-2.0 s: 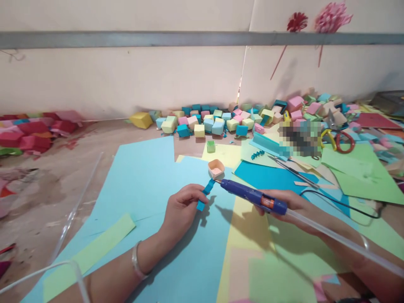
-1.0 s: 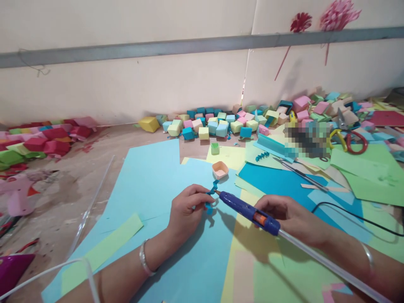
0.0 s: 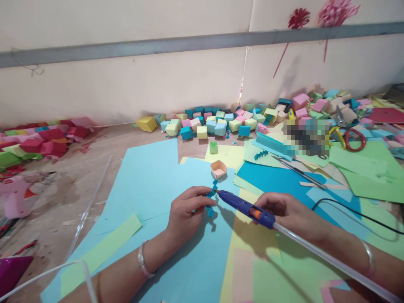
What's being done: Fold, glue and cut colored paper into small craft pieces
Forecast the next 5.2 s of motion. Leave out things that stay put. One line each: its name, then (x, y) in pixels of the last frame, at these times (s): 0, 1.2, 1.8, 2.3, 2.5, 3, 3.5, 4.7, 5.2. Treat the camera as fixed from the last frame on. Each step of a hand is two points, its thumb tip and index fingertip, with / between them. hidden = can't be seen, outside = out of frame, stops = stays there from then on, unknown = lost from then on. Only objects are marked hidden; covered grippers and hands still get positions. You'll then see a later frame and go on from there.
blue hot glue gun: (247, 209) (249, 208) (249, 210) (274, 176) (260, 188) (254, 194) (253, 194) (252, 190) (258, 188)
small teal folded paper strip: (212, 196) (212, 196) (212, 197) (221, 202) (231, 210) (243, 220) (246, 220) (242, 217) (233, 209)
left hand: (200, 201)/(215, 206) (199, 202)/(214, 206) (200, 201)/(214, 206) (209, 206)/(223, 206) (220, 213)/(220, 194) (232, 224)/(237, 210) (242, 227)/(242, 224) (238, 221)/(239, 227) (230, 216)/(236, 207)
right hand: (259, 221)/(253, 216) (260, 220)/(255, 216) (262, 223)/(255, 217) (267, 209)/(259, 184) (250, 225)/(247, 198) (243, 233)/(250, 205) (243, 234)/(248, 203) (245, 228)/(248, 201) (252, 212)/(248, 196)

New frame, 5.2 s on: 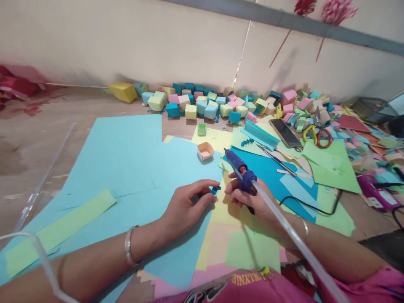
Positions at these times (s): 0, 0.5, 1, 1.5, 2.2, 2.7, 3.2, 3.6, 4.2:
blue hot glue gun: (241, 171) (244, 175) (238, 187) (236, 187) (235, 189) (235, 189) (245, 180) (243, 186) (241, 185)
small teal folded paper strip: (215, 189) (202, 175) (203, 176) (203, 177) (205, 178) (204, 177) (203, 175) (222, 199) (223, 206)
left hand: (212, 195)/(218, 187) (203, 180)/(198, 176) (201, 181)/(197, 179) (200, 184)/(199, 182) (196, 186)/(201, 184) (196, 185)/(200, 184) (198, 183)/(198, 183) (218, 204)/(217, 198) (220, 210)/(222, 207)
right hand: (233, 191)/(231, 178) (245, 191)/(238, 193) (236, 207)/(236, 205) (234, 205)/(235, 207) (234, 207)/(235, 207) (233, 208)/(235, 207) (238, 198)/(237, 195) (224, 218)/(228, 194) (229, 205)/(229, 200)

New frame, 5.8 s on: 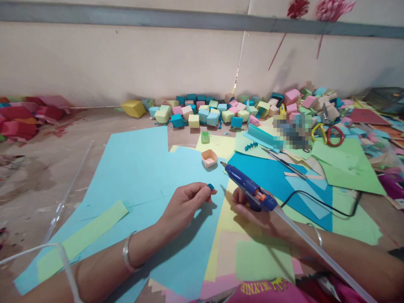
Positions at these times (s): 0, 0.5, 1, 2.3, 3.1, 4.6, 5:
blue hot glue gun: (250, 188) (251, 183) (244, 187) (245, 210) stops
small teal folded paper strip: (210, 188) (227, 211) (226, 215) (206, 184) stops
left hand: (211, 189)/(214, 202) (223, 218)/(234, 198) (230, 224)/(233, 215) (208, 191)/(209, 185) stops
right hand: (236, 207)/(243, 205) (234, 209)/(237, 200) (235, 209)/(235, 205) (240, 221)/(240, 224) stops

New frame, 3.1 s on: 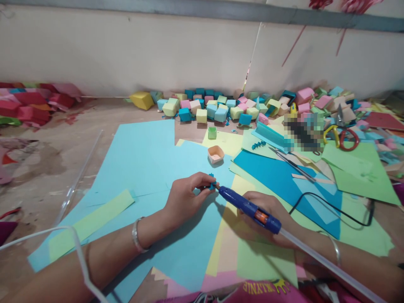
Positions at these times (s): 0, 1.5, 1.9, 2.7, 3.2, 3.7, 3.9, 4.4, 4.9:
blue hot glue gun: (250, 209) (250, 211) (251, 210) (250, 212) (251, 208) (248, 207) (312, 189) (378, 168) (361, 173)
small teal folded paper strip: (212, 183) (212, 182) (212, 182) (211, 183) (210, 182) (209, 182) (208, 178) (207, 172) (202, 164)
left hand: (211, 188)/(214, 183) (212, 188)/(213, 183) (213, 188)/(213, 182) (209, 188)/(214, 185) (210, 188)/(212, 183) (211, 186)/(213, 182) (210, 183)/(209, 176) (213, 179)/(207, 170) (203, 169)/(198, 168)
right hand: (247, 221)/(243, 222) (246, 222)/(243, 224) (246, 221)/(244, 223) (244, 223)/(242, 224) (246, 219)/(244, 224) (243, 218)/(243, 222) (281, 196)/(284, 197) (398, 192)/(382, 169) (259, 129)/(252, 128)

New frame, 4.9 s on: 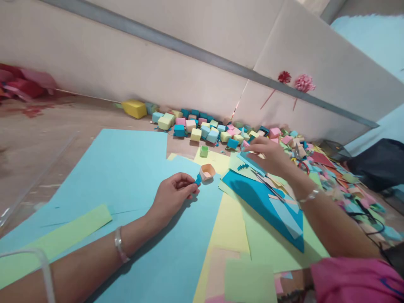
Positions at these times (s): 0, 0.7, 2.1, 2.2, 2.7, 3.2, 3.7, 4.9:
blue hot glue gun: (319, 197) (310, 201) stops
small teal folded paper strip: (198, 180) (202, 182) (204, 199) (204, 199) (208, 190) (208, 191) (207, 193) (209, 196)
small light green paper box: (204, 151) (217, 183) (221, 196) (221, 196) (222, 194) (219, 195) stops
left hand: (200, 186)/(193, 184) (202, 191)/(202, 187) (203, 201)/(209, 201) (201, 201)/(210, 201) (204, 202)/(212, 202) (205, 204)/(212, 201) (204, 206)/(211, 203) (210, 207)/(208, 189)
right hand: (248, 155)/(243, 153) (219, 193)/(213, 191) (217, 205)/(213, 203) (216, 205)/(212, 203) (217, 204)/(212, 203) (216, 204)/(211, 202) (215, 204)/(208, 203) (214, 204)/(209, 206)

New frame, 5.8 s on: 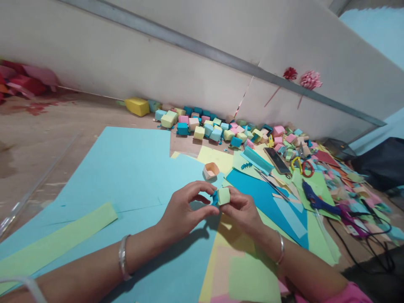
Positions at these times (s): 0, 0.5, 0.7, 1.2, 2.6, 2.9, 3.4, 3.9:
small light green paper box: (223, 196) (222, 200) (222, 201) (223, 198) (216, 195) (211, 197) (213, 200) (212, 201)
left hand: (218, 209)/(216, 197) (215, 203)/(214, 201) (215, 205)/(213, 205) (215, 205)/(214, 201) (215, 202)/(208, 192) (208, 203)/(212, 192) (213, 206)/(214, 193) (214, 209)/(213, 192)
right hand: (220, 206)/(214, 205) (219, 208)/(214, 211) (218, 209)/(214, 211) (219, 208)/(215, 210) (221, 202)/(217, 201) (217, 205)/(211, 202) (325, 189)/(315, 179) (333, 213)/(333, 199)

